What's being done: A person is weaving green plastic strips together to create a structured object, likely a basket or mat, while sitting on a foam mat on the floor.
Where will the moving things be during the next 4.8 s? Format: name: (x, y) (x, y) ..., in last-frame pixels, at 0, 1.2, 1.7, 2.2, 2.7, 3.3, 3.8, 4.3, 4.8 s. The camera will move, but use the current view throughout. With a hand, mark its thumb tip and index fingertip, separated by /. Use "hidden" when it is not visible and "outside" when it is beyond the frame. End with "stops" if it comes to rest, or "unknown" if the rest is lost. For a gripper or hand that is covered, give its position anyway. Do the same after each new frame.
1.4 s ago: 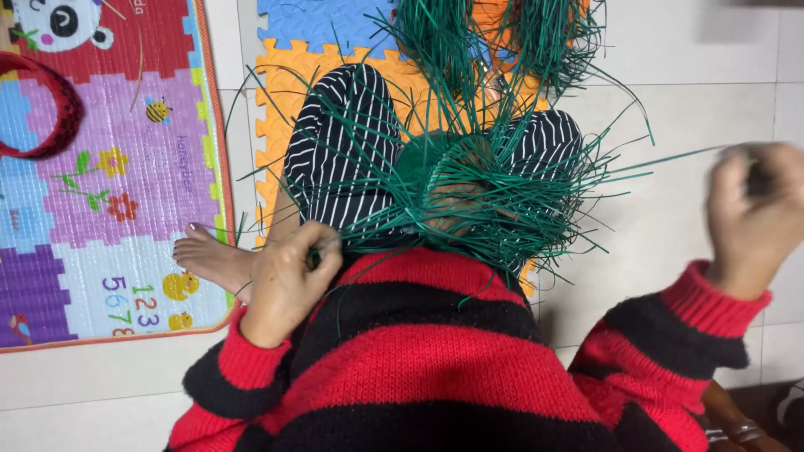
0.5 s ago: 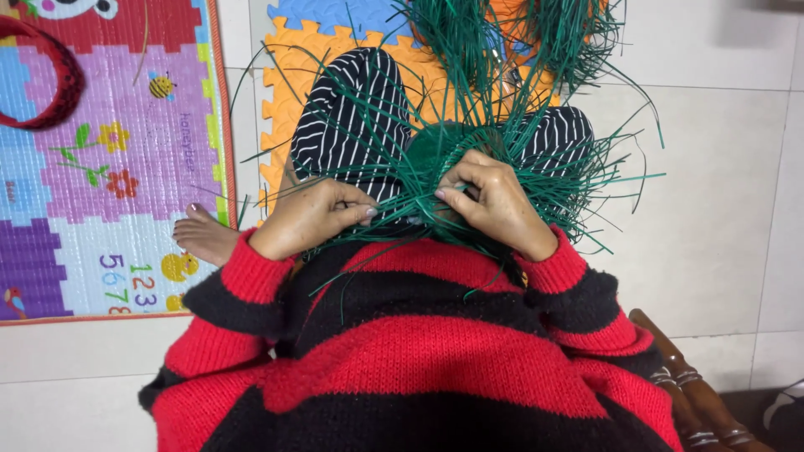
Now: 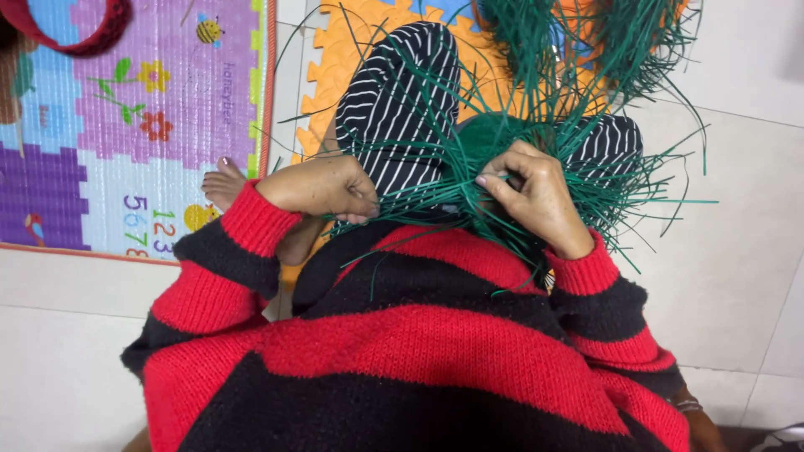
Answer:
left hand: (366, 215)/(371, 221) (452, 199)/(453, 183) (455, 184)/(455, 186) (451, 186)/(454, 188) (450, 185)/(458, 189) (452, 189)/(461, 191) (456, 191)/(458, 191) (462, 187)/(457, 195) (453, 188)/(451, 194)
right hand: (483, 182)/(486, 179) (481, 185)/(486, 183) (476, 186)/(478, 180) (467, 179)/(476, 179) (467, 191)/(465, 188) (471, 192)/(467, 194) (466, 174)/(469, 172) (469, 209)/(487, 216) (503, 242)/(498, 230)

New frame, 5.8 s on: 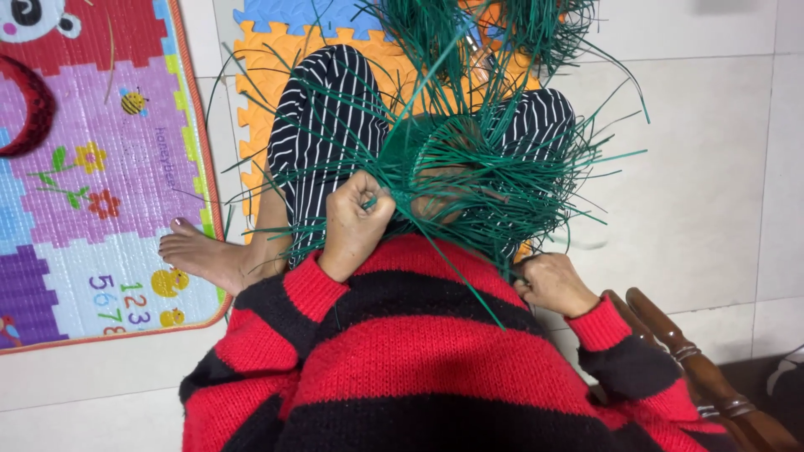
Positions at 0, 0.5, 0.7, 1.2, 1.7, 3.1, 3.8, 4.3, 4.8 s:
green woven basket with loose strip ends: (435, 169) (437, 171) (438, 172) (418, 165) (433, 162) stops
left hand: (384, 195)/(383, 201) (389, 195)/(388, 202) (392, 196)/(389, 200) (376, 204)/(374, 201) (376, 212)/(370, 204) (377, 203)/(377, 200) (387, 211)/(378, 200) (388, 205)/(388, 205) (380, 206)/(372, 195)
right hand: (522, 281)/(528, 284) (681, 154)/(680, 155) (619, 57)/(617, 62) (404, 126)/(394, 106) (397, 209)/(397, 194) (400, 202)/(385, 196) (390, 195)/(389, 191) (397, 200)/(402, 202) (408, 225)/(406, 225)

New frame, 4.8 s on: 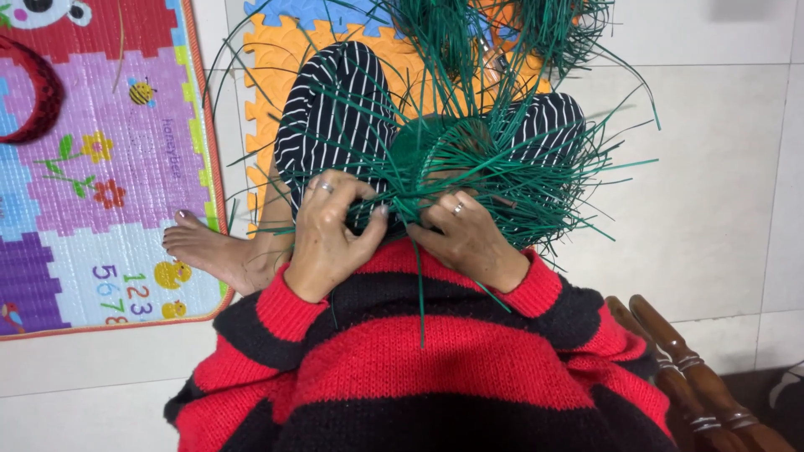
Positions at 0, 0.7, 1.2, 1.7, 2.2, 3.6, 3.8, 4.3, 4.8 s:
left hand: (384, 209)/(377, 197) (399, 201)/(390, 210) (419, 198)/(409, 205) (419, 196)/(411, 197) (426, 199)/(417, 202) (422, 200)/(417, 198) (419, 201)/(415, 198) (422, 193)/(407, 204) (399, 211)/(391, 204)
right hand: (412, 228)/(409, 228) (427, 224)/(415, 214) (396, 260)/(401, 232) (478, 256)/(472, 254) (431, 184)/(431, 169) (433, 206)/(429, 193) (426, 200)/(421, 185) (412, 237)/(411, 237) (336, 275)/(332, 266)

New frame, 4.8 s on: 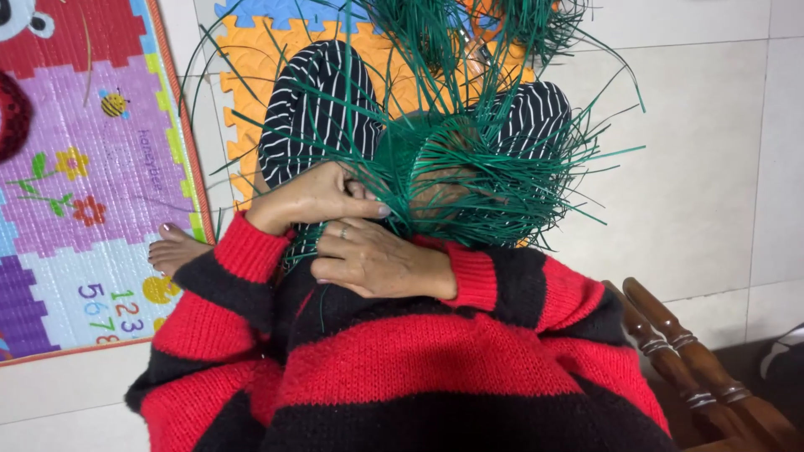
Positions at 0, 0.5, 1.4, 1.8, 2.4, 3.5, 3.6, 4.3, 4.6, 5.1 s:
left hand: (380, 211)/(373, 204) (359, 201)/(362, 204) (361, 203)/(371, 204) (368, 204)/(371, 203) (367, 200)/(363, 201) (375, 203)/(366, 206) (375, 203)/(365, 207) (359, 198)/(371, 196) (354, 194)/(371, 198) (365, 202)/(371, 200)
right hand: (318, 279)/(314, 270) (408, 226)/(402, 208) (402, 227)/(386, 209) (419, 214)/(408, 199) (416, 198)/(408, 188) (380, 193)/(369, 184) (376, 193)/(366, 181) (376, 181)/(375, 175) (376, 181)/(375, 174) (388, 186)/(380, 171)

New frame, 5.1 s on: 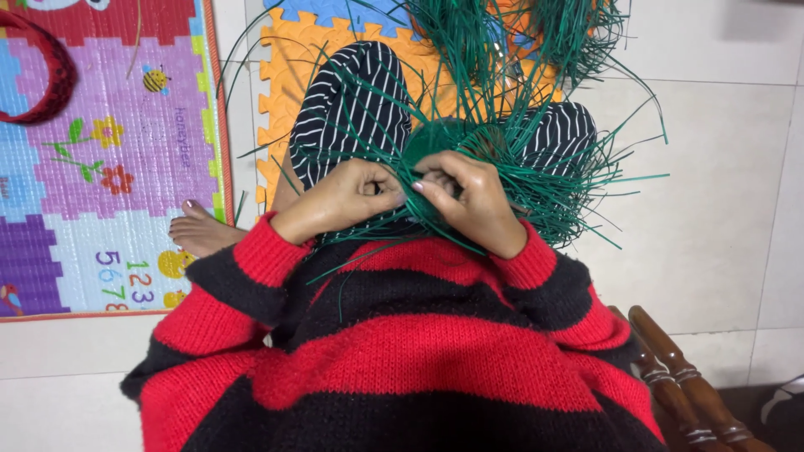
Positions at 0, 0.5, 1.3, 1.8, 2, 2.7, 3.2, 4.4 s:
single green plastic strip: hidden hidden (246, 90) (242, 76) (245, 48) (407, 200) hidden hidden
left hand: (394, 201)/(398, 200) (250, 102)/(246, 81) (279, 142)/(263, 138) (238, 79)/(233, 79) (263, 78)/(225, 20) (339, 147)/(344, 142) (268, 220)/(228, 197) (364, 210)/(368, 216)
right hand: (421, 187)/(415, 172) (461, 205)/(458, 198) (462, 209)/(459, 207) (463, 214)/(459, 208) (433, 232)/(426, 216) (488, 259)/(483, 272) (488, 227)/(477, 226) (406, 218)/(396, 200)

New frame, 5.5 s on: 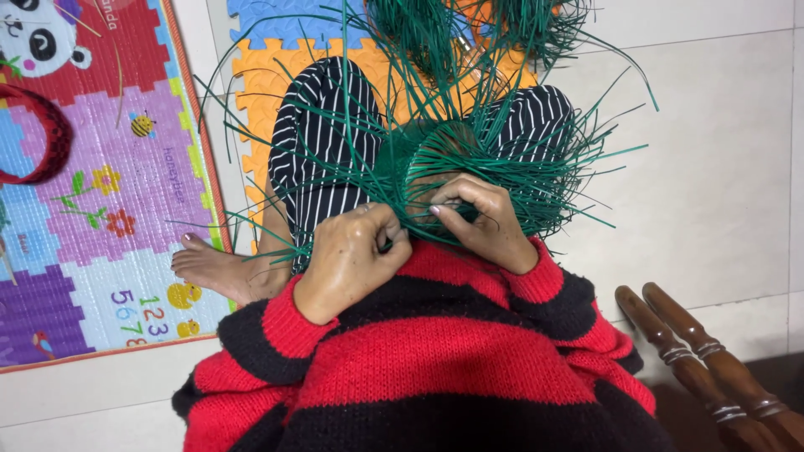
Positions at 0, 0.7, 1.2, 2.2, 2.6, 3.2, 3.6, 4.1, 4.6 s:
left hand: (403, 238)/(387, 246) (402, 233)/(390, 243) (406, 230)/(393, 239) (386, 215)/(381, 217) (380, 229)/(378, 229) (387, 227)/(381, 228) (388, 223)/(384, 223) (359, 202)/(355, 198) (382, 205)/(362, 218)
right hand: (432, 205)/(430, 204) (432, 209)/(431, 207) (432, 210)/(429, 209) (422, 203)/(419, 202) (408, 214)/(401, 195) (408, 214)/(401, 209) (412, 209)/(406, 209) (407, 207)/(400, 203) (403, 212)/(398, 206)

